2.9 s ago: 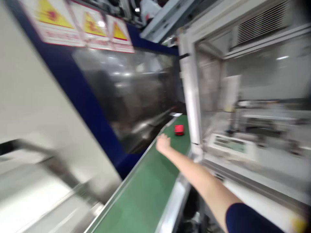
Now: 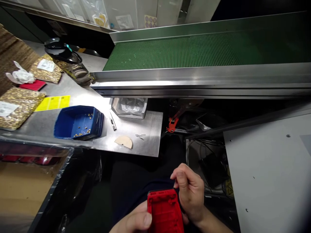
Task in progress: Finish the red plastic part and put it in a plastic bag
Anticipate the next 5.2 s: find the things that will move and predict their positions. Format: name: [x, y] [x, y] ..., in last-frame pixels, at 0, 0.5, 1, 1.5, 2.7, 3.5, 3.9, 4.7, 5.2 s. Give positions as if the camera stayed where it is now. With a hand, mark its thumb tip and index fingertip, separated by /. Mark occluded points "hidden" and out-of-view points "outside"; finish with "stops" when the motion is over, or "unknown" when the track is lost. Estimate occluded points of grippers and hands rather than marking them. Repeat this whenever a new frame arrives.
red plastic part with black rim: [165, 212] [151, 215] [149, 221] [149, 225] outside [154, 230] [147, 216] [137, 194] [142, 188]
small metal nail clipper: [140, 137] [141, 137] [150, 169] [142, 207] [141, 210] [150, 192] [145, 208] [144, 137] [144, 137]
left hand: [150, 221]/[181, 211] [131, 221]/[154, 184] outside/[143, 185] outside/[146, 181] outside/[158, 185] outside/[159, 192] outside/[153, 186] [132, 182]/[131, 172] [134, 166]/[144, 168]
right hand: [175, 174]/[169, 180] [146, 142]/[147, 137] [149, 171]/[147, 166] [148, 212]/[139, 208] [151, 214]/[142, 211] [158, 198]/[150, 192] [152, 219]/[144, 211] [147, 191]/[144, 185] [148, 209]/[155, 207]

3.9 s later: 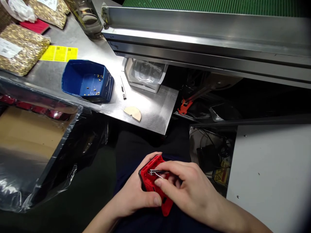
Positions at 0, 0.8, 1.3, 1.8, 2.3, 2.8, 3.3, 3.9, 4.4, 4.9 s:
red plastic part with black rim: [155, 181] [143, 160] [148, 156] [158, 161] [158, 160] [160, 163] [153, 151] [158, 157] [155, 157] [157, 158]
small metal nail clipper: [156, 173] [156, 110] stops
left hand: [159, 201]/[160, 156] [140, 148]/[137, 140] [143, 134]/[151, 139] [155, 152]/[161, 147] [154, 151]/[160, 145] [154, 155]/[161, 147] [147, 138]/[154, 138] [156, 147]/[160, 143] [146, 139]/[157, 140] [159, 160]/[158, 140]
right hand: [161, 184]/[153, 175] [153, 160]/[150, 154] [153, 175]/[159, 174] [157, 159]/[155, 163] [157, 158]/[155, 162] [166, 146]/[164, 165] [157, 165]/[155, 165] [156, 155]/[154, 156] [153, 157]/[154, 160] [162, 149]/[161, 141]

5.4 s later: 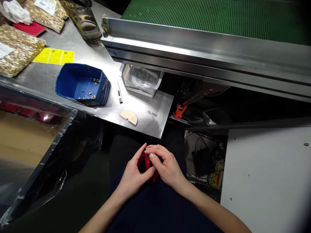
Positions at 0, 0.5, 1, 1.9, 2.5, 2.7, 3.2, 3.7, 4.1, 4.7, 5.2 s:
red plastic part with black rim: [149, 164] [146, 157] [149, 158] [120, 188] [128, 188] [129, 189] [129, 189] [128, 191] [127, 190] [126, 187] [120, 188]
beige half-round sponge pad: [129, 116] [129, 116] [129, 116] [130, 146] [128, 183] [126, 193] [127, 192] [127, 196] [132, 189] [124, 189] [131, 115]
left hand: [155, 166]/[147, 144] [145, 150]/[145, 147] [131, 155]/[138, 139] [106, 167]/[125, 162] [122, 165]/[136, 164] [121, 165]/[136, 164] [121, 165]/[136, 164] [121, 167]/[136, 164] [119, 167]/[134, 164] [120, 165]/[134, 162] [106, 169]/[126, 162]
right hand: [152, 154]/[146, 152] [151, 159]/[149, 163] [154, 157]/[148, 158] [131, 152]/[132, 147] [135, 194]/[144, 186] [135, 197]/[144, 189] [134, 196]/[143, 189] [135, 200]/[141, 195] [134, 197]/[141, 193] [129, 195]/[135, 191] [133, 112]/[139, 108]

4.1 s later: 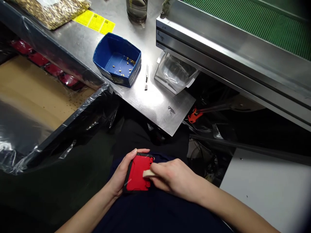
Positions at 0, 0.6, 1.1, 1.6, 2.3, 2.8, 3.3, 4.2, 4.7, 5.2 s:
red plastic part with black rim: [138, 173] [139, 170] [132, 169] [126, 156] [132, 156] [132, 156] [130, 153] [142, 161] [127, 147] [143, 156]
beige half-round sponge pad: [149, 173] [142, 171] [155, 102] [158, 101] stops
orange air blow gun: [195, 116] [195, 116] [195, 116] [191, 117] [160, 158] [155, 160] [153, 163] [170, 154] [165, 162] [180, 138]
left hand: [137, 149]/[146, 151] [138, 147]/[147, 149] [124, 147]/[138, 147] [117, 138]/[130, 137] [128, 145]/[132, 140] [126, 144]/[131, 139] [123, 142]/[128, 137] [143, 179]/[144, 138] [121, 137]/[121, 131] [135, 163]/[153, 142]
right hand: [150, 182]/[156, 180] [148, 178]/[151, 176] [157, 102]/[162, 99] [196, 117]/[190, 112] [167, 164]/[172, 162] [161, 164]/[165, 161] [157, 169]/[163, 163] [172, 165]/[182, 157] [166, 169]/[178, 165] unknown

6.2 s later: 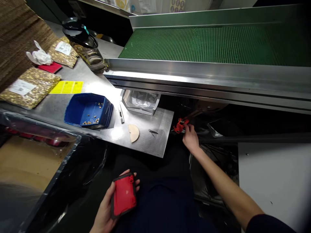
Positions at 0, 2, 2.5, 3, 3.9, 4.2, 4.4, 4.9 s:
red plastic part with black rim: [124, 195] [146, 148] [146, 148] [146, 148] [146, 148] [146, 150] [147, 148] [140, 190]
small clear plastic bag: hidden [144, 101] [153, 117] [169, 146] [151, 191] [144, 190] [141, 184] [140, 171]
left hand: [115, 180]/[127, 172] [145, 99]/[144, 101] [150, 128]/[152, 130] [168, 164]/[166, 153] [144, 195]/[143, 197] [136, 194]/[135, 207] [135, 186]/[134, 200] [133, 176]/[132, 185]

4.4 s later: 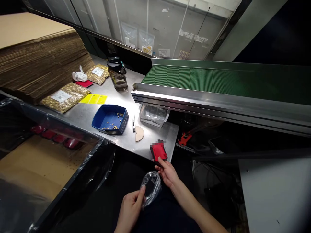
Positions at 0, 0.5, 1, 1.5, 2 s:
red plastic part with black rim: [158, 152] [155, 185] [162, 171] [161, 182] [159, 177]
small clear plastic bag: [151, 188] [150, 175] [160, 166] [159, 179] [157, 176]
left hand: [147, 187]/[143, 205] [144, 178]/[142, 189] [154, 181]/[152, 186] [156, 180]/[152, 184] [151, 182]/[150, 188]
right hand: [159, 156]/[157, 158] [163, 200]/[161, 198] [163, 182]/[162, 180] [158, 193]/[166, 193] [164, 196]/[165, 185]

